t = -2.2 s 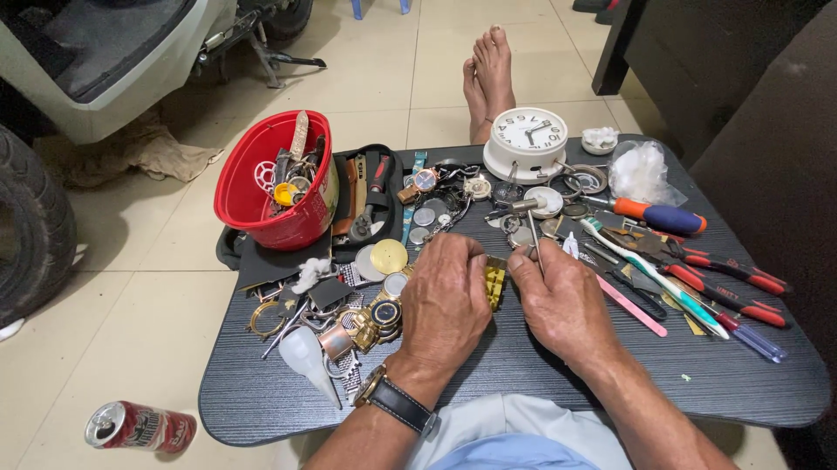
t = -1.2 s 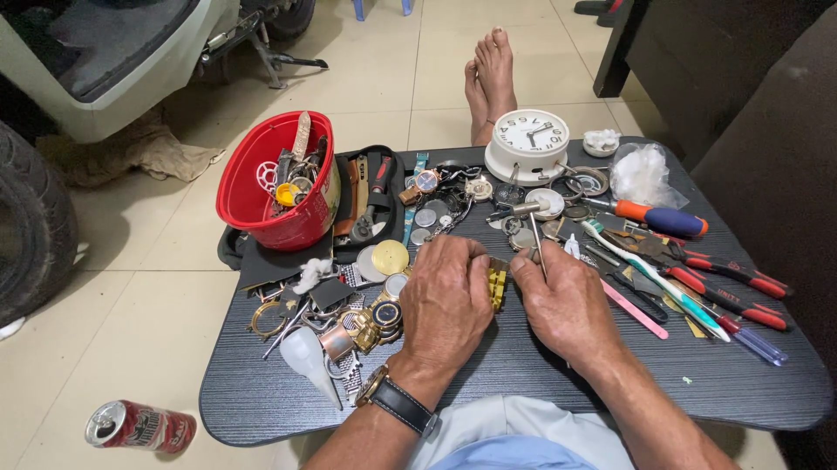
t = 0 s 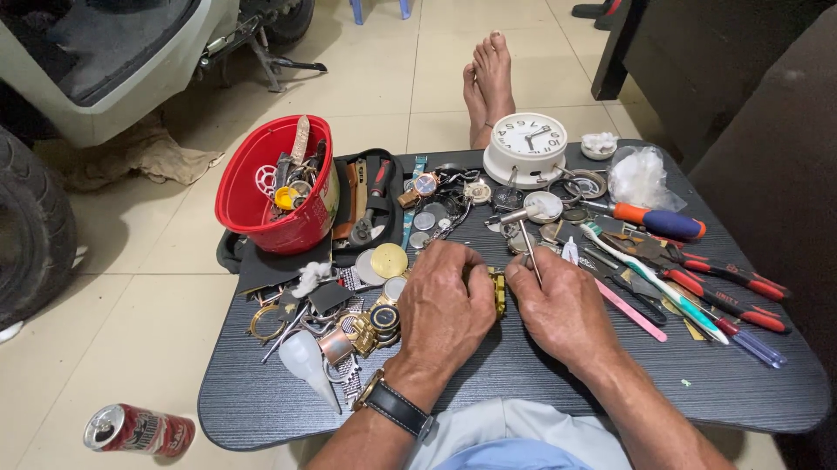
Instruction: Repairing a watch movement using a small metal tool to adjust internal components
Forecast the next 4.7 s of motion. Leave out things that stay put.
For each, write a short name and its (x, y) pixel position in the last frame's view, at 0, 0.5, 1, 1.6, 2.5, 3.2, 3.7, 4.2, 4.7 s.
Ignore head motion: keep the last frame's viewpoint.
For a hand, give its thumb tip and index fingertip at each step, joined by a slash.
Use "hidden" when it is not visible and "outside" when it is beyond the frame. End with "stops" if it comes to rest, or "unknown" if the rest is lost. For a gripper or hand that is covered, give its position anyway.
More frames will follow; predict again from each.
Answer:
small metal watchmaker's hammer: (528, 245) (526, 247) (521, 251) (519, 251) (510, 255) (516, 253) stops
left hand: (477, 274)/(479, 273) (472, 271)/(480, 272) (469, 267)/(479, 267) (463, 270)/(471, 271) (454, 271)/(470, 270) (467, 269)/(473, 268) (461, 269)/(476, 266) (470, 270)/(480, 269) (468, 267)/(478, 269)
right hand: (515, 276)/(513, 280) (512, 275)/(510, 278) (509, 280)/(507, 279) (507, 276)/(505, 274) (506, 284)/(501, 281) (506, 281)/(503, 276) (509, 270)/(507, 278) (490, 281)/(503, 274) (504, 281)/(504, 276)

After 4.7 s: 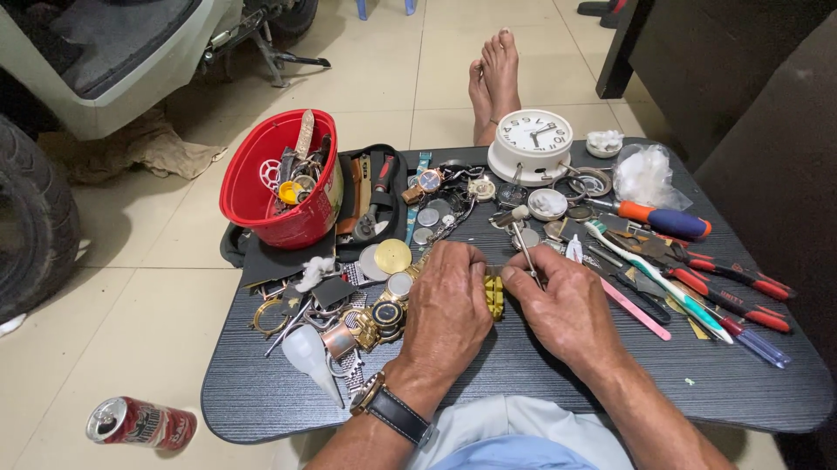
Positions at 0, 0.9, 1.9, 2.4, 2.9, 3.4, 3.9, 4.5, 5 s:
small metal watchmaker's hammer: (524, 248) (524, 247) (542, 244) (535, 259) stops
thin metal pin punch: hidden hidden hidden (467, 246) (487, 267) (477, 251) (468, 237) (464, 236) (471, 242)
left hand: (472, 263)/(482, 265) (471, 271)/(481, 268) (511, 271)/(507, 250) (479, 257)/(478, 229) (472, 242)/(475, 229) (479, 243)/(475, 228) (508, 254)/(463, 226) (472, 243)/(477, 238) (476, 251)/(485, 250)
right hand: (508, 277)/(508, 273) (513, 274)/(508, 269) (510, 241)/(515, 271) (494, 286)/(512, 264) (489, 296)/(514, 269) (491, 293)/(515, 270) (502, 291)/(516, 271) stops

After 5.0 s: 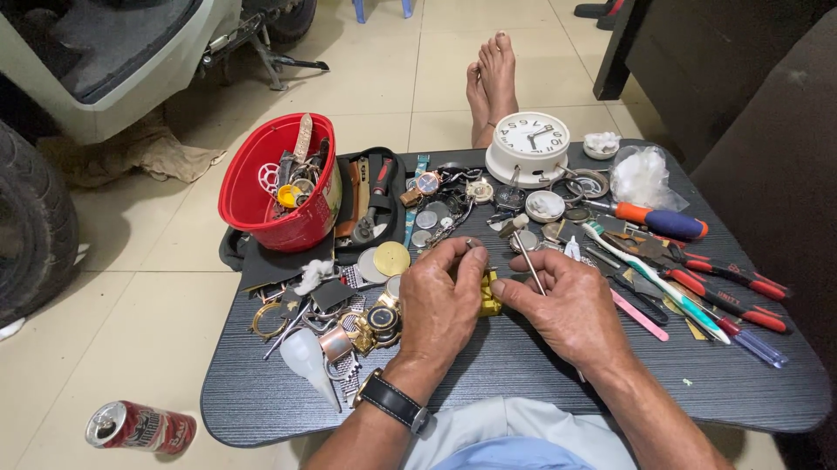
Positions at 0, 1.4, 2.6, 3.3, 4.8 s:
small metal watchmaker's hammer: (528, 261) (529, 259) (528, 262) (525, 252) (543, 235)
thin metal pin punch: (468, 244) (463, 241) (463, 244) (476, 245) (494, 249)
left hand: (474, 254)/(482, 253) (467, 251)/(478, 250) (467, 254)/(479, 255) (478, 252)/(487, 248) (494, 264)/(493, 253)
right hand: (498, 291)/(514, 271) (497, 290)/(514, 269) (498, 290)/(515, 270) (535, 266)/(515, 267) (551, 264)/(552, 237)

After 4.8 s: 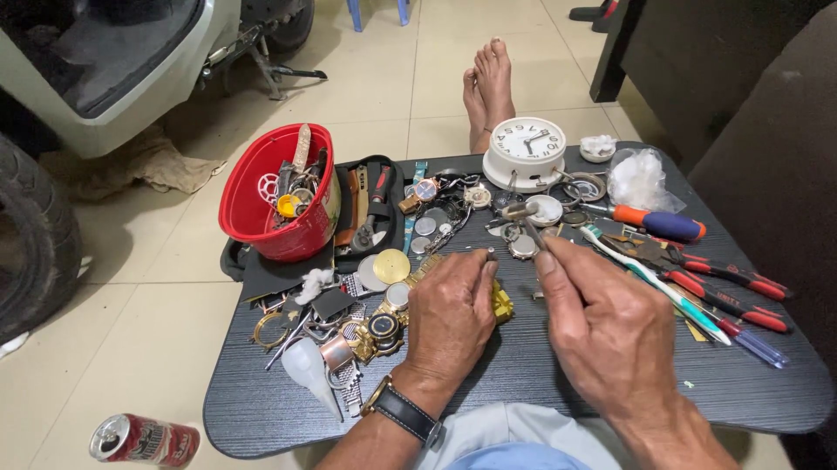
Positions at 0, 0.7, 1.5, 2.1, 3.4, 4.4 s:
small metal watchmaker's hammer: (538, 240) (520, 261) (521, 262) (537, 244) (524, 261) (549, 235)
left hand: (491, 269)/(490, 259) (489, 271)/(493, 257) (488, 272)/(491, 261) (487, 272)/(490, 267) (474, 275)/(486, 246) (479, 269)/(489, 268)
right hand: (546, 268)/(547, 241) (533, 292)/(530, 269) (527, 291)/(517, 300) (541, 270)/(530, 257) (499, 277)/(502, 272) (505, 245)/(514, 244)

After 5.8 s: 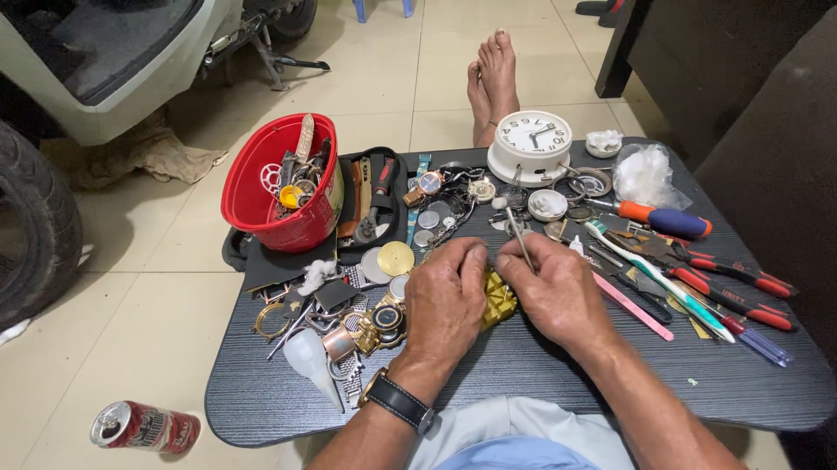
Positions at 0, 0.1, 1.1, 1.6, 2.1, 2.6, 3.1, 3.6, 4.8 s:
small metal watchmaker's hammer: (521, 243) (521, 243) (517, 247) (517, 246) (551, 235) (565, 233) (573, 232) (569, 232) (520, 247)
yellow watch band holder block: (497, 299) (497, 299) (496, 310) (497, 312) (502, 316) (502, 317) (501, 317) (501, 314) (495, 313)
thin metal pin punch: hidden hidden (503, 293) (501, 294) (507, 268) (507, 260) (511, 254) (515, 253) (498, 291)
left hand: (471, 250)/(482, 243) (471, 250)/(481, 240) (487, 255)/(492, 248) (484, 254)/(491, 247) (489, 272)/(494, 261) (490, 281)/(493, 272) (484, 273)/(493, 266) (487, 287)/(494, 279) (480, 262)/(485, 258)
right hand: (503, 265)/(501, 257) (501, 265)/(500, 257) (499, 274)/(499, 268) (497, 275)/(497, 274) (513, 247)/(523, 236) (528, 233)/(536, 236) (534, 228)/(542, 233) (531, 235)/(537, 237) (494, 270)/(494, 266)

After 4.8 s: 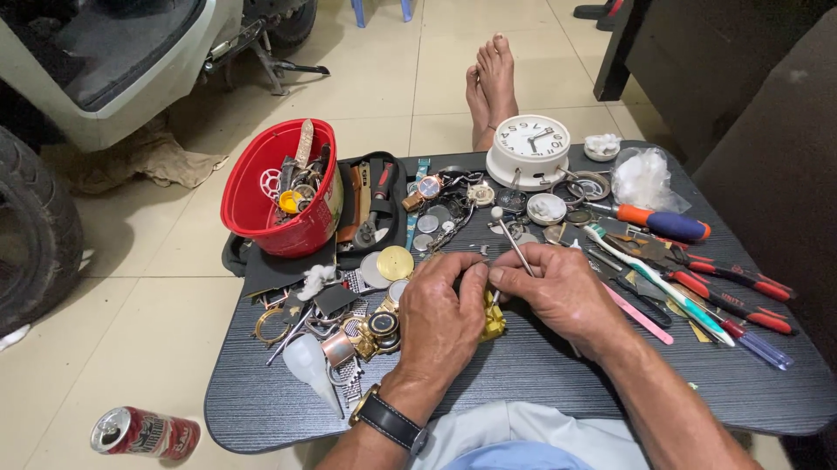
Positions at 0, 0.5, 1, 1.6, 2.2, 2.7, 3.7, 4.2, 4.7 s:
small metal watchmaker's hammer: (518, 251) (513, 254) (514, 255) (544, 241) (540, 241) (545, 241) (563, 237) (551, 236) (540, 236)
yellow watch band holder block: (493, 317) (495, 320) (496, 319) (494, 316) (493, 319) (495, 321) (496, 299) stops
thin metal pin punch: (496, 295) (499, 301) (502, 299) (507, 274) (496, 273) (504, 273) (509, 261) (502, 265) (496, 265)
left hand: (477, 267)/(482, 262) (479, 272)/(484, 266) (477, 271)/(484, 265) (481, 296)/(484, 293) (476, 296)/(481, 288) (477, 304)/(485, 294) (475, 277)/(485, 265) (474, 283)/(476, 281) (469, 281)/(478, 275)
right hand: (492, 274)/(492, 270) (493, 283)/(490, 278) (497, 280)/(491, 274) (519, 259)/(513, 248) (511, 258)/(509, 246) (517, 256)/(514, 246) (522, 243)/(537, 233) (514, 255)/(522, 243) (505, 251)/(520, 240)

